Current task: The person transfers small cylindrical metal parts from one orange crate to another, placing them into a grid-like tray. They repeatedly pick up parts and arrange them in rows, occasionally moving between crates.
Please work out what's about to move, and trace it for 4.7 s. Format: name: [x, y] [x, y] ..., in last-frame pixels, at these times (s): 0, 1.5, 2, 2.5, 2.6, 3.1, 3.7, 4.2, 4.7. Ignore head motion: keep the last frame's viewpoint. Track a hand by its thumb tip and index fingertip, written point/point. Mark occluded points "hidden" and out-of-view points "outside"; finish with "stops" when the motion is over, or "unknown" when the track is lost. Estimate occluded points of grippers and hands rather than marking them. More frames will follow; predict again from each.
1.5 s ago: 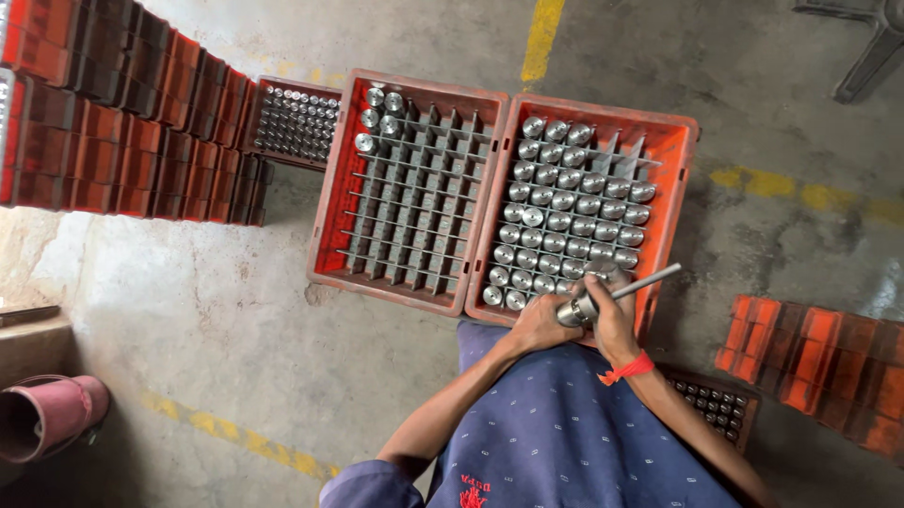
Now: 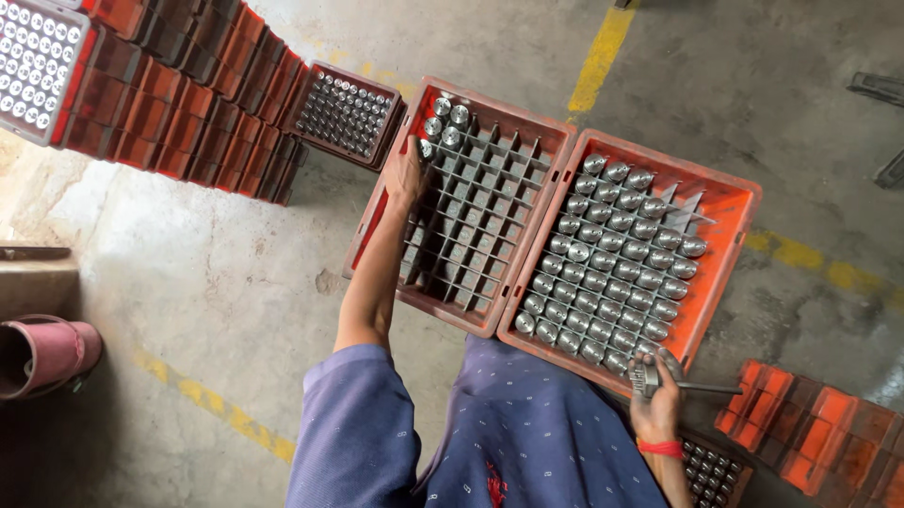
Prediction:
metal gauge tool with rod handle: [664, 381] [644, 355] [703, 381] [678, 390] [673, 391] [649, 391] [636, 343] [714, 363] [686, 384]
small cylindrical metal part: [425, 148] [608, 361] [665, 192] stops
small cylindrical metal part: [452, 137] [452, 137] [452, 137] [452, 137] [451, 137] [444, 145] [600, 351] [615, 287] [680, 218]
left hand: [433, 156]/[411, 126] [608, 389]/[601, 372] [636, 213]/[654, 174] [495, 151]/[466, 121] [468, 146]/[437, 110] [457, 159]/[439, 131] [602, 369]/[603, 348] [622, 306]/[611, 271] [627, 229]/[651, 204]
right hand: [659, 357]/[662, 351] [631, 332]/[631, 328] [700, 354]/[703, 350] [673, 363]/[676, 356] [669, 365]/[673, 359] [646, 367]/[647, 358] [623, 321]/[628, 312] [712, 337]/[720, 330] [682, 358]/[687, 353]

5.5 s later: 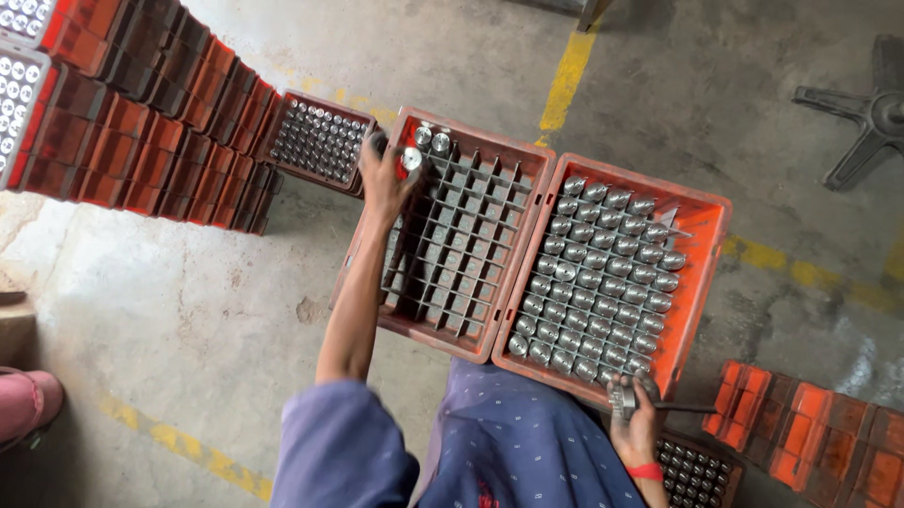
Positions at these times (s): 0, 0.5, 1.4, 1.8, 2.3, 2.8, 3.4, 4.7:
metal gauge tool with rod handle: [641, 404] [619, 349] [656, 375] [649, 373] [702, 383] [689, 390] [635, 389] [638, 367]
small cylindrical metal part: [411, 159] [538, 334] [615, 380] [618, 379] [659, 215] stops
small cylindrical metal part: [441, 143] [441, 143] [441, 143] [441, 143] [441, 143] [441, 143] [445, 144] [601, 374]
left hand: [421, 163]/[402, 139] [552, 349]/[546, 329] [614, 402]/[610, 379] [618, 403]/[616, 380] [638, 233]/[646, 198] [483, 173]/[464, 152] [453, 145]/[438, 126] [604, 399]/[600, 365]
right hand: [637, 377]/[638, 369] [601, 329]/[602, 323] [644, 351]/[645, 345] [634, 352]/[633, 341] [702, 353]/[705, 351] [712, 374]/[692, 368] [634, 367]/[615, 370] [640, 344]/[622, 344]

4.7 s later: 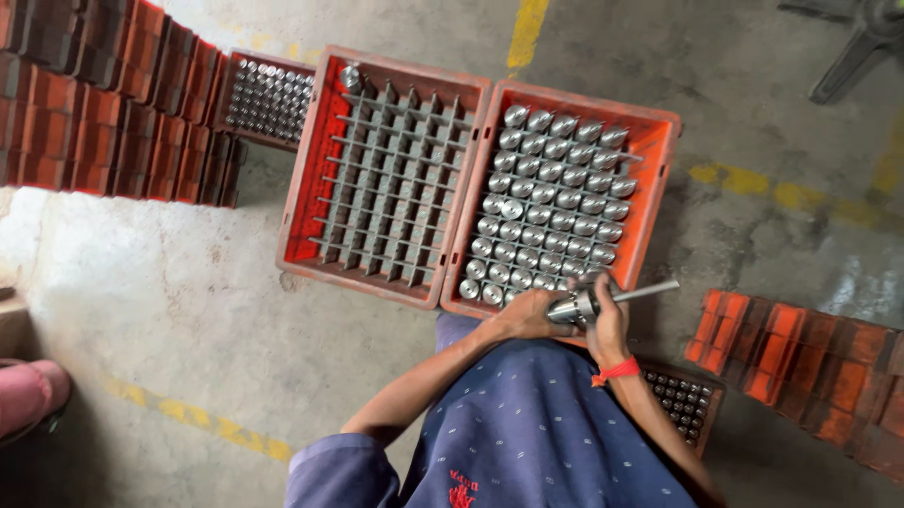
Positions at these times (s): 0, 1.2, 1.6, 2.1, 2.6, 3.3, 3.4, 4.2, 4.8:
metal gauge tool with rod handle: [605, 301] [634, 335] [627, 339] [584, 284] [580, 297] [668, 341] [664, 344] [517, 348] [583, 361]
orange crate filled with metal parts: [561, 209] [561, 209] [561, 209] [561, 209] [561, 209] [561, 209] [561, 209] [560, 212] [555, 274]
small cylindrical metal part: [564, 310] [631, 162] [631, 162] [631, 162] [631, 162] [631, 162] [631, 162] hidden hidden
small cylindrical metal part: [352, 79] [352, 79] [359, 81] [485, 249] [548, 306] [632, 135] [633, 134] hidden hidden
left hand: [572, 335]/[569, 303] [366, 96]/[336, 53] [379, 78]/[358, 62] [508, 259]/[500, 253] [551, 323]/[546, 293] [625, 120]/[638, 97] [630, 121]/[653, 100] [471, 319]/[484, 304] [527, 379]/[530, 362]
right hand: [605, 277]/[589, 279] [646, 306]/[626, 301] [636, 309]/[619, 306] [581, 264]/[568, 259] [573, 270]/[558, 277] [689, 320]/[676, 311] [685, 323]/[672, 314] [529, 321]/[502, 317] [562, 351]/[564, 353]

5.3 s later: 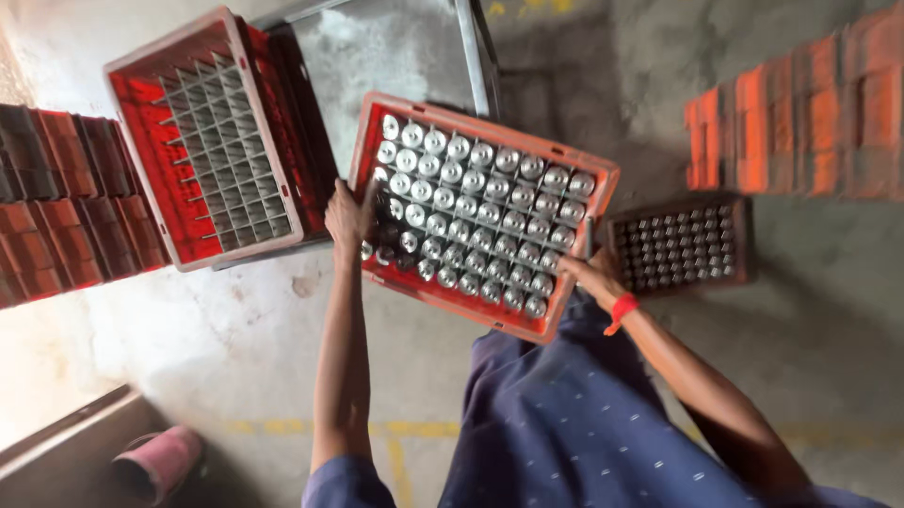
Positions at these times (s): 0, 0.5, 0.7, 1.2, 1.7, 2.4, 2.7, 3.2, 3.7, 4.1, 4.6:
metal gauge tool with rod handle: [588, 254] [576, 299] [576, 348] [748, 359] [738, 270] [763, 263] [693, 293] [586, 271] [487, 239] [345, 163] [386, 141]
orange crate filled with metal parts: [477, 214] [463, 221] [470, 237] [636, 318] [660, 247] [671, 245] [671, 245] [671, 245] [671, 245] hidden hidden
orange crate with mostly empty grid: [205, 141] [205, 141] [205, 141] [205, 141] [205, 141] [205, 141] [205, 141] [205, 141] [205, 141] [205, 141] [264, 136]
left hand: [374, 173]/[337, 170] [374, 174]/[373, 184] [366, 193]/[362, 198] [534, 350]/[530, 340] [601, 271]/[591, 272] [630, 277]/[591, 277] [678, 346]/[669, 339] [453, 334]/[458, 332] [432, 311]/[427, 314] [366, 315]/[369, 320] [303, 284]/[300, 288]
right hand: [559, 262]/[567, 263] [547, 300]/[551, 305] [547, 343]/[550, 339] [715, 356]/[721, 348] [711, 271]/[721, 263] [741, 254]/[769, 263] [661, 288]/[670, 298] [567, 285]/[576, 284] [454, 236]/[471, 254] [299, 157]/[331, 148] [368, 162]/[382, 155]

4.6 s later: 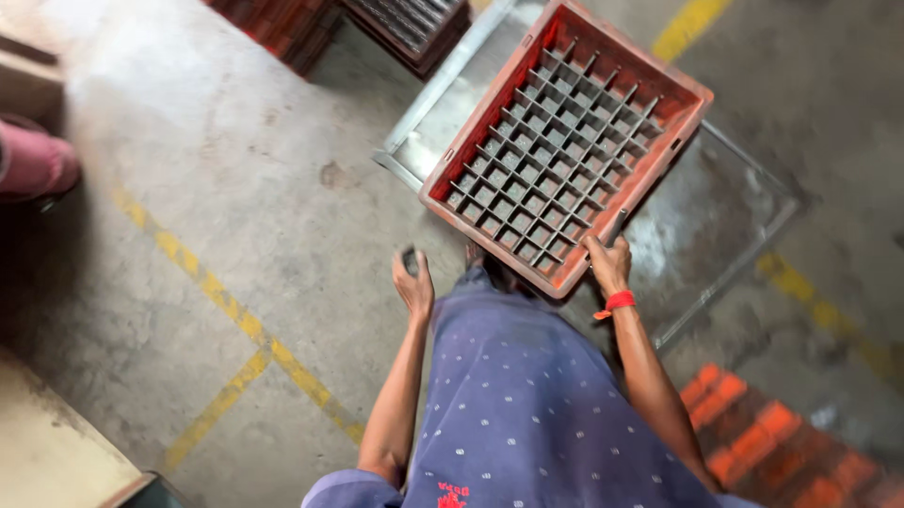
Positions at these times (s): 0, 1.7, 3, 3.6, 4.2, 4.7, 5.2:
metal gauge tool with rod handle: [610, 234] [587, 312] [381, 152] [412, 114] [466, 87] [446, 86] [413, 151]
orange crate with mostly empty grid: [568, 148] [632, 259] stops
reddish-orange crate filled with metal parts: [410, 17] [410, 17] [410, 17] [410, 17] [410, 17] [406, 26] [403, 55]
left hand: [421, 244]/[410, 239] [426, 393]/[423, 393] [272, 179]/[275, 190] [278, 103]/[281, 108] [312, 138]/[312, 146] [335, 132]/[334, 135] [402, 58]/[400, 34]
right hand: [581, 232]/[589, 232] [574, 308]/[575, 298] [364, 152]/[373, 153] [407, 84]/[417, 106] [459, 72]/[464, 83] [431, 75]/[439, 83] [401, 134]/[407, 140]

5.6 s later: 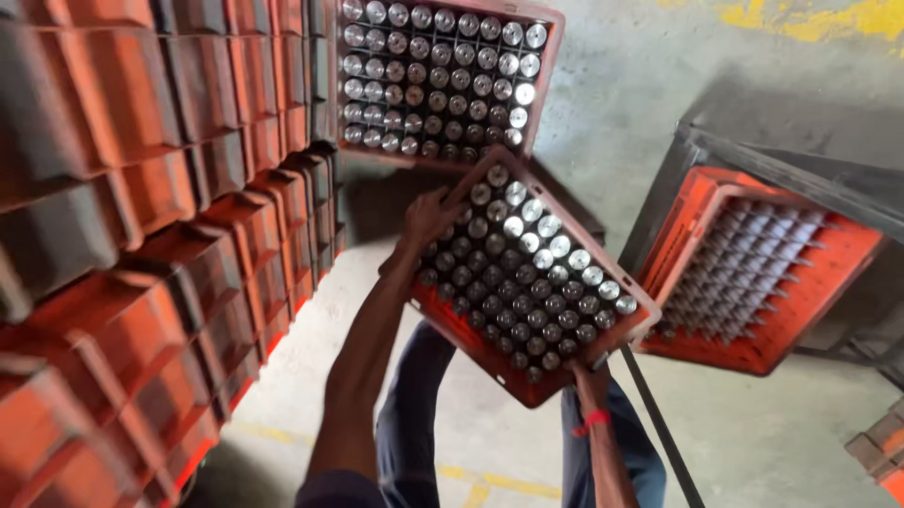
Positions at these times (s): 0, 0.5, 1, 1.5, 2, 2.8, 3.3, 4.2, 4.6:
metal gauge tool with rod handle: [600, 358] outside outside outside outside outside outside outside outside
reddish-orange crate filled with metal parts: [523, 275] outside outside outside outside outside outside outside outside
left hand: [471, 202]/[452, 186] [356, 464]/[357, 421] outside outside [493, 503]/[473, 475] outside outside outside outside
right hand: [562, 346]/[574, 332] outside outside outside outside outside outside outside outside

